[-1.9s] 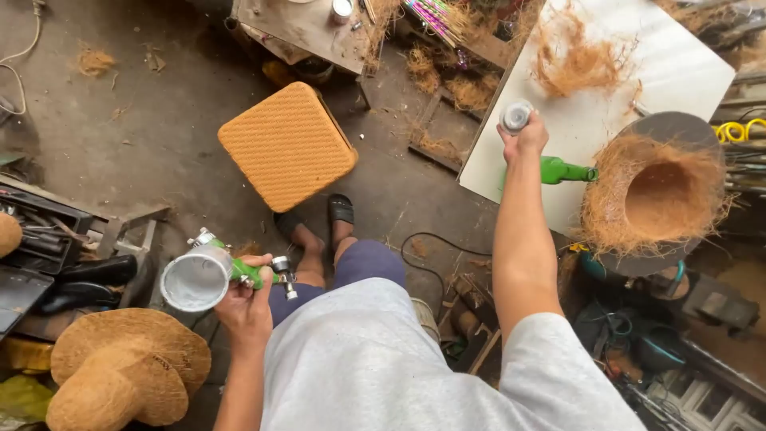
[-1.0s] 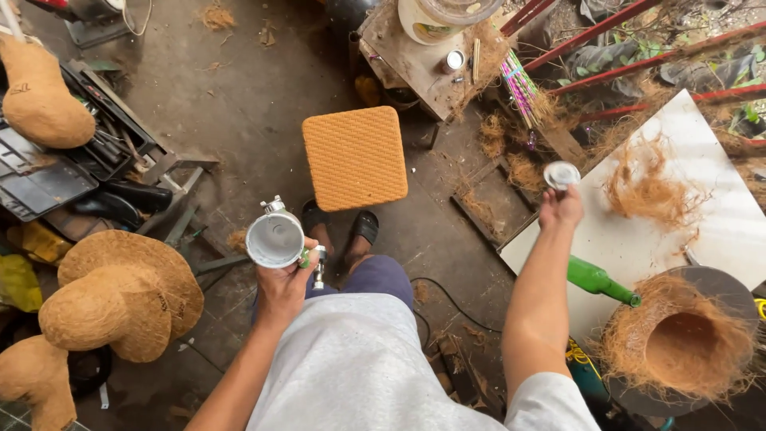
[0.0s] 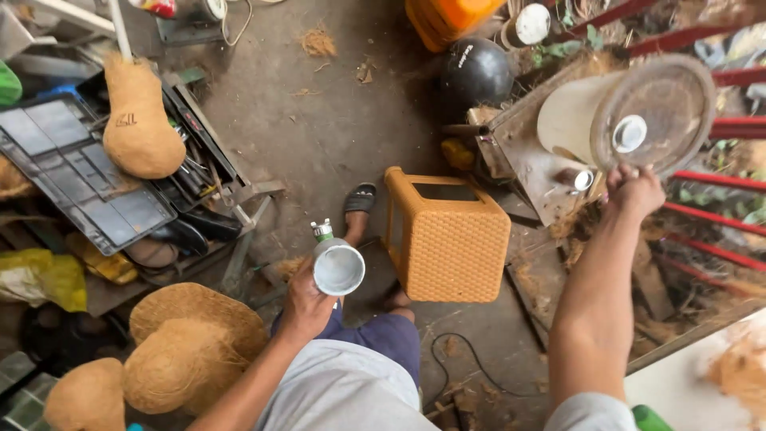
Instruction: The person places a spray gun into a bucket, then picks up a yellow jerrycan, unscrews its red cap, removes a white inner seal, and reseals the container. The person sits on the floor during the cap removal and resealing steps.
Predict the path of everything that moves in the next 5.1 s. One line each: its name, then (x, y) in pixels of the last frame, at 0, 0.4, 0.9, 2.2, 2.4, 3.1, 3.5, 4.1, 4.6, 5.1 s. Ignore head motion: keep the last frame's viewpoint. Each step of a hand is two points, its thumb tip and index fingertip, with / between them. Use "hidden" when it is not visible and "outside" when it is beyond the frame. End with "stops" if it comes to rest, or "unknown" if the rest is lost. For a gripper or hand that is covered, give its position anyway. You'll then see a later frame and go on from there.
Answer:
green spray gun with metal cup: (334, 263) (337, 234) (356, 249) (451, 240) (478, 228) (519, 160) (567, 76) outside outside outside
left hand: (342, 281)/(341, 269) (346, 252)/(329, 250) (333, 297)/(318, 288) (194, 233)/(195, 212) (191, 163)/(194, 136) (369, 112)/(390, 91) outside outside outside outside
right hand: (627, 172)/(639, 170) (425, 227)/(419, 206) (359, 288)/(352, 267) (401, 238)/(405, 231) (423, 224)/(430, 216) (484, 153)/(488, 154) (526, 82)/(537, 86) (422, 18)/outside outside outside

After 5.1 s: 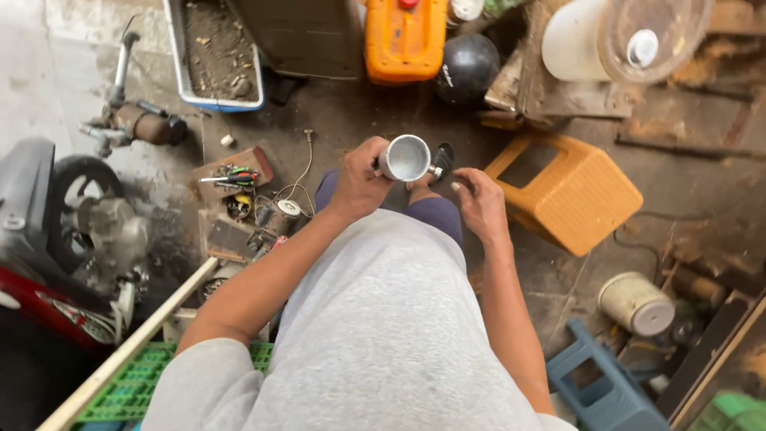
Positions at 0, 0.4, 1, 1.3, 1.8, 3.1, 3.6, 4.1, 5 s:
green spray gun with metal cup: (410, 162) (384, 162) (403, 154) (476, 150) (581, 200) (610, 313) (732, 361) outside (702, 343)
left hand: (403, 165)/(395, 159) (367, 167)/(357, 166) (389, 156)/(386, 144) (475, 155)/(478, 138) (581, 198)/(586, 191) (604, 309)/(614, 309) (728, 359)/(734, 361) outside unknown
right hand: (455, 186)/(454, 173) (425, 175)/(423, 162) (446, 182)/(447, 154) (512, 235)/(546, 203) (522, 263)/(532, 259) (503, 322)/(511, 322) (630, 371)/(636, 366) (631, 376)/(629, 373) (623, 361)/(619, 356)

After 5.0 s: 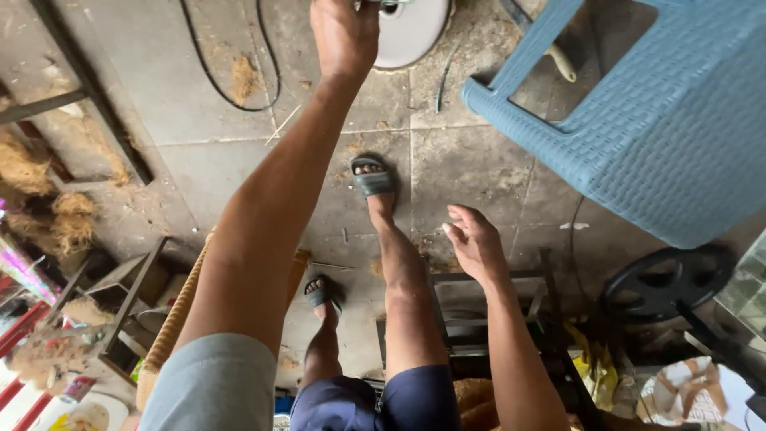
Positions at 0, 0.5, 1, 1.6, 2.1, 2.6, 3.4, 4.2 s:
green spray gun with metal cup: (318, 155) (378, 33) (325, 31) (253, 220) outside outside outside hidden
right hand: (448, 225)/(452, 206) (440, 206)/(443, 187) (436, 215)/(441, 199) (420, 255)/(420, 231) outside outside (366, 273)/(364, 244) unknown

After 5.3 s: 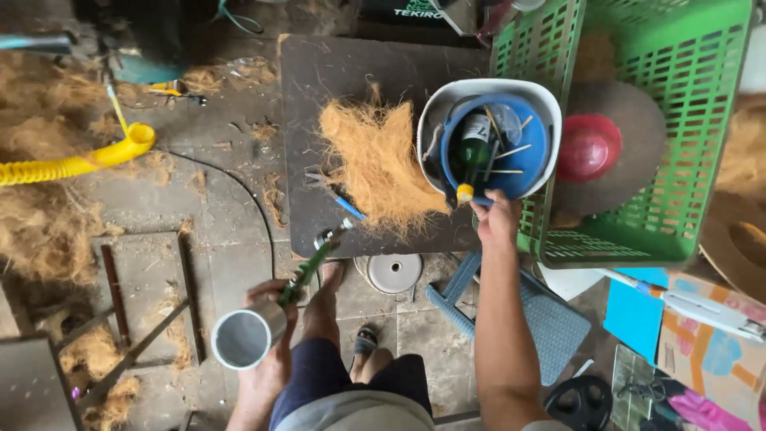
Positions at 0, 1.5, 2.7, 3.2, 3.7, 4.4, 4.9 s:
green spray gun with metal cup: (275, 309) outside outside outside outside outside outside
blue bucket nested in a white basket, with contents: (492, 144) outside outside outside outside outside outside
left hand: (293, 307)/(280, 292) outside outside outside outside outside outside
right hand: (488, 190)/(500, 185) outside outside outside outside outside outside

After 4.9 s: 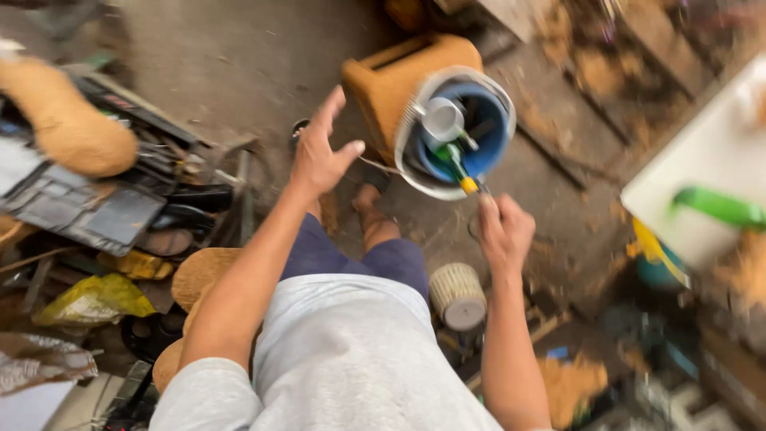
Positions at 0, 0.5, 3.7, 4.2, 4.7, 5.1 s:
left hand: (359, 144)/(339, 92) (181, 126)/(183, 113) unknown
right hand: (482, 193)/(484, 218) (214, 2)/(221, 23) outside outside outside outside

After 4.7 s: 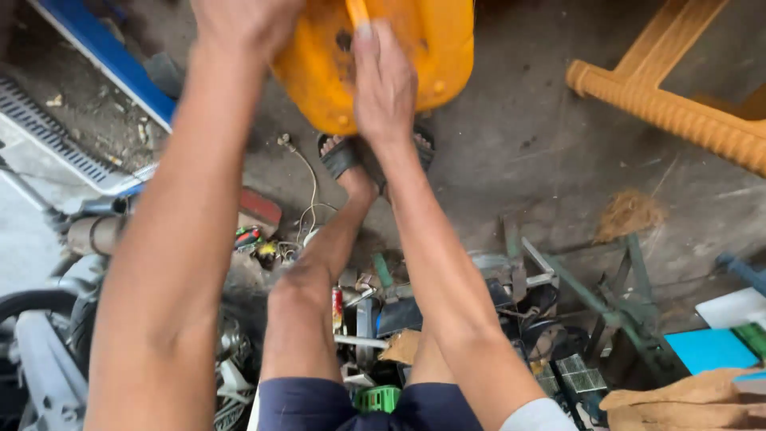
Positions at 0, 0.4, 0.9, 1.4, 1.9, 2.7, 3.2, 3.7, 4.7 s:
yellow jerrycan with red cap: (373, 54) (383, 56) (371, 48) (375, 54) (378, 64) (359, 89) (365, 120) (341, 69) (389, 85)
right hand: (367, 56)/(364, 71) (373, 95)/(365, 111) (361, 103)/(363, 101) (371, 83)/(363, 106) (379, 126)/(373, 143) (354, 108)/(351, 132) (329, 92)/(329, 106) unknown

